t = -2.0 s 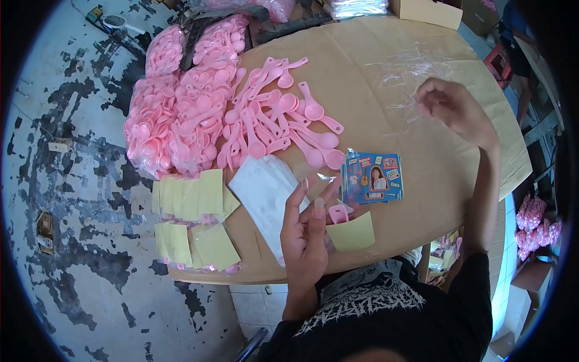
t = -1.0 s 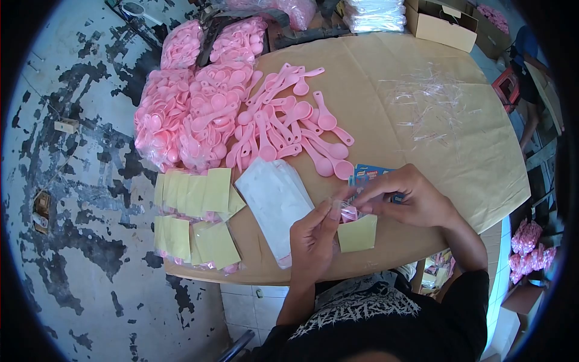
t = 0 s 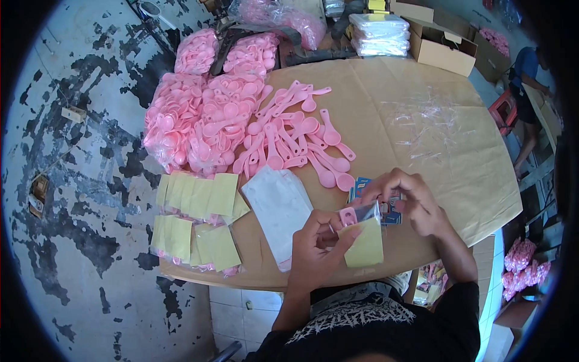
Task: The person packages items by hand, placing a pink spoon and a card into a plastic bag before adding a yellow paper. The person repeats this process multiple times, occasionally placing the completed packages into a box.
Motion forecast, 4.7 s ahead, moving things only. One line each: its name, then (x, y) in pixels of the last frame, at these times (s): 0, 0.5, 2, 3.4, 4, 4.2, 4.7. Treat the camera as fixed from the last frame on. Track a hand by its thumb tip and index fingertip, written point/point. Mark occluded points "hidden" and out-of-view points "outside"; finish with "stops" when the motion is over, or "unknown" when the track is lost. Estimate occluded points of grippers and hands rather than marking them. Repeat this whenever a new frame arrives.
clear packet with yellow card and pink spoon: (362, 241) (205, 250) (193, 239) stops
clear plastic bag: hidden hidden (280, 220) (275, 241) (301, 222) (296, 223) (310, 220)
left hand: (355, 232)/(341, 218) (178, 248)/(166, 237) (192, 256)/(177, 250) (285, 236)/(308, 210) (312, 213)/(320, 198) (309, 210)/(318, 192) (304, 212)/(309, 192)
right hand: (381, 211)/(378, 198) (380, 208)/(369, 205) (370, 186)/(365, 177) (363, 218)/(357, 206) (388, 189)/(394, 185) (389, 181)/(390, 175) (387, 178)/(385, 171)

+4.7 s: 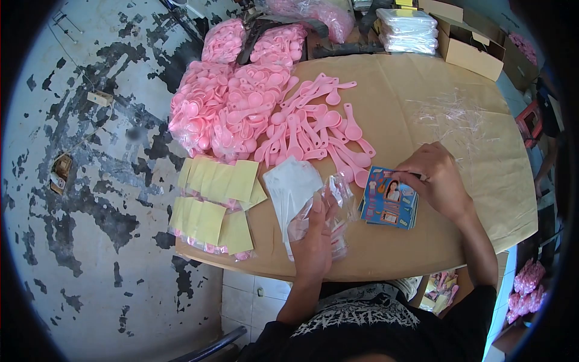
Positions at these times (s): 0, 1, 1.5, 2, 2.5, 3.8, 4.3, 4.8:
clear plastic bag: (321, 213) (325, 211) (341, 215) (355, 226) (289, 241) (313, 214) (363, 205) (352, 221)
blue picture card with yellow back: (391, 195) (372, 197) (347, 212) (346, 227) (276, 245) (305, 208) (370, 204) (357, 228)
pink plastic spoon: (352, 155) (352, 155) (352, 155) (352, 155) (349, 151) (315, 219) (362, 213) (343, 216)
left hand: (315, 205)/(323, 185) (331, 197)/(344, 185) (360, 205)/(365, 187) (351, 226)/(339, 190) (313, 239)/(286, 223) (300, 232)/(301, 192) (377, 223)/(368, 199) (327, 203)/(338, 187)
right hand: (403, 179)/(402, 172) (387, 189)/(378, 181) (375, 223)/(363, 211) (363, 221)/(356, 209) (337, 150)/(348, 142) (350, 204)/(343, 189) (358, 180)/(354, 169) (351, 194)/(331, 181)

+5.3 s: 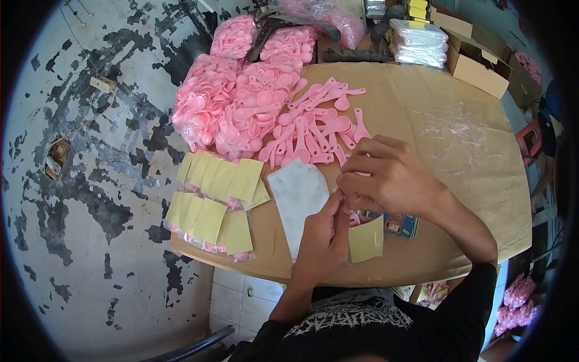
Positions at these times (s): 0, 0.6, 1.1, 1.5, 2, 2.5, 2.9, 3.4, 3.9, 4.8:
clear plastic bag: (365, 235) (370, 230) (385, 234) (384, 233) (386, 239) (386, 241) (341, 236) (210, 222) (207, 225) (225, 229)
blue picture card with yellow back: (365, 240) (373, 236) (385, 238) (385, 237) (386, 243) (386, 246) (342, 239) (214, 223) (208, 222) (226, 227)
pink plastic spoon: (354, 220) (360, 219) (372, 215) (382, 212) (380, 212) (378, 213) (321, 214) hidden hidden hidden
left hand: (346, 206)/(348, 186) (347, 203)/(362, 193) (373, 212)/(377, 195) (363, 211)/(373, 195) (363, 218)/(372, 213) (371, 225)/(368, 220) (327, 238)/(315, 223) (193, 237)/(186, 234) (213, 240)/(198, 237) (246, 241)/(230, 220)
right hand: (353, 197)/(353, 185) (457, 125)/(452, 119) (386, 227)/(382, 213) (395, 213)/(385, 204) (410, 214)/(399, 216) (414, 217)/(408, 223) (399, 210)/(395, 194) (408, 201)/(403, 196) (409, 203)/(405, 199) (366, 211)/(363, 202)

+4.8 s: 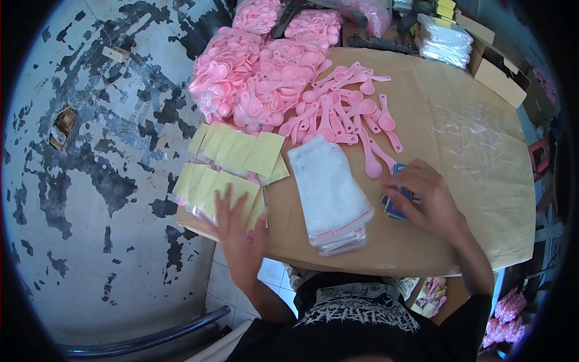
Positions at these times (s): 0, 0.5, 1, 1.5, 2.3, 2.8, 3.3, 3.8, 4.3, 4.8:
clear plastic bag: (329, 188) (330, 190) (344, 220) (322, 219) (317, 218) (356, 221) (392, 209) (331, 235) (287, 216) (392, 202)
blue picture card with yellow back: (399, 192) (399, 192) (399, 192) (416, 191) (391, 203) (386, 218) (380, 207) (315, 241) (270, 224) (382, 193)
pink plastic spoon: (393, 138) (393, 138) (393, 138) (393, 138) (393, 138) (393, 138) (393, 138) (393, 139) (400, 149) (391, 208)
left hand: (263, 217)/(247, 194) (328, 243)/(327, 214) (351, 245)/(350, 211) (329, 205)/(337, 185) (360, 207)/(359, 189) (404, 217)/(406, 195) (354, 210)/(365, 173) (375, 251)/(351, 206) (318, 227)/(282, 187) (343, 237)/(345, 174)
right hand: (393, 194)/(391, 185) (355, 193)/(365, 191) (374, 199)/(362, 195) (424, 190)/(422, 176) (403, 213)/(399, 205) (408, 225)/(395, 212) (403, 222)/(394, 210) (404, 140)/(406, 137) (419, 154)/(407, 150) (449, 211)/(454, 187)

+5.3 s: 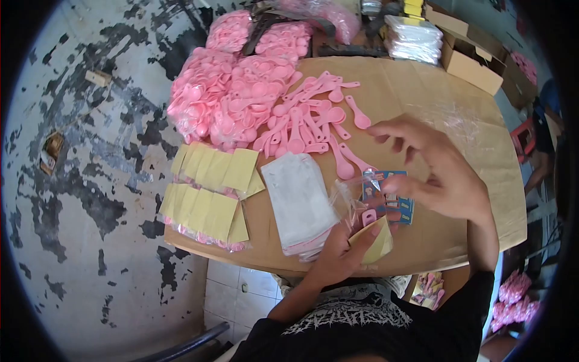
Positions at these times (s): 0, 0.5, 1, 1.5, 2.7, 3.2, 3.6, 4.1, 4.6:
clear plastic bag: (365, 226) (368, 235) (367, 236) (379, 227) (370, 225) (381, 232) (384, 228) (291, 225) (224, 223)
blue picture card with yellow back: (373, 241) (370, 243) (367, 242) (380, 234) (369, 230) (382, 236) (385, 232) (299, 226) (225, 220)
pink plastic spoon: (369, 218) (373, 219) (370, 214) (384, 216) (379, 207) (340, 210) (305, 212) (260, 214) hidden
left hand: (377, 225)/(384, 202) (354, 205)/(364, 189) (348, 204)/(350, 185) (364, 202)/(372, 186) (363, 199)/(372, 189) (356, 215)/(372, 210) (376, 227)/(369, 219) (278, 228)/(236, 214) (212, 241)/(204, 250)
right hand: (380, 177)/(380, 149) (371, 195)/(368, 179) (368, 197)/(363, 184) (418, 134)/(422, 132) (388, 208)/(382, 198) (406, 206)/(396, 206) (410, 199)/(401, 189) (406, 187)/(403, 179) (404, 186)/(398, 180)

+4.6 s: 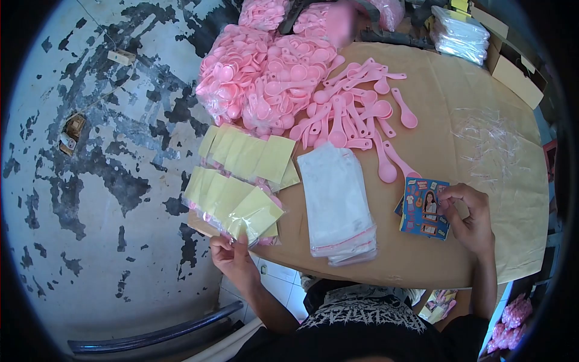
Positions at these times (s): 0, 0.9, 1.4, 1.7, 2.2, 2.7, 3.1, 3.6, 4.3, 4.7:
clear plastic bag: (252, 216) (270, 206) (273, 212) (273, 212) (273, 212) (273, 212) (273, 212) (273, 212) (246, 211) hidden
blue picture card with yellow back: (254, 214) (272, 203) (274, 209) (274, 209) (274, 209) (274, 209) (274, 209) (274, 209) (246, 208) hidden
bunch of yellow spoon packets: (228, 201) (228, 201) (228, 201) (228, 201) (228, 201) (228, 201) (228, 201) (228, 201) (218, 204) (212, 212)
left hand: (238, 236)/(229, 245) (271, 225)/(265, 213) (365, 254)/(368, 228) (359, 254)/(362, 225) (347, 247)/(346, 223) (349, 246)/(347, 222) (346, 245)/(348, 222) (203, 225)/(200, 212) (196, 182)/(199, 180) (201, 209)/(205, 187)
right hand: (447, 202)/(444, 196) (443, 203)/(440, 197) (422, 216)/(424, 197) (383, 219)/(389, 196) (373, 205)/(366, 179) (383, 197)/(374, 163) (377, 210)/(370, 183) (338, 248)/(317, 219) (244, 219)/(219, 217) (230, 234)/(203, 227)

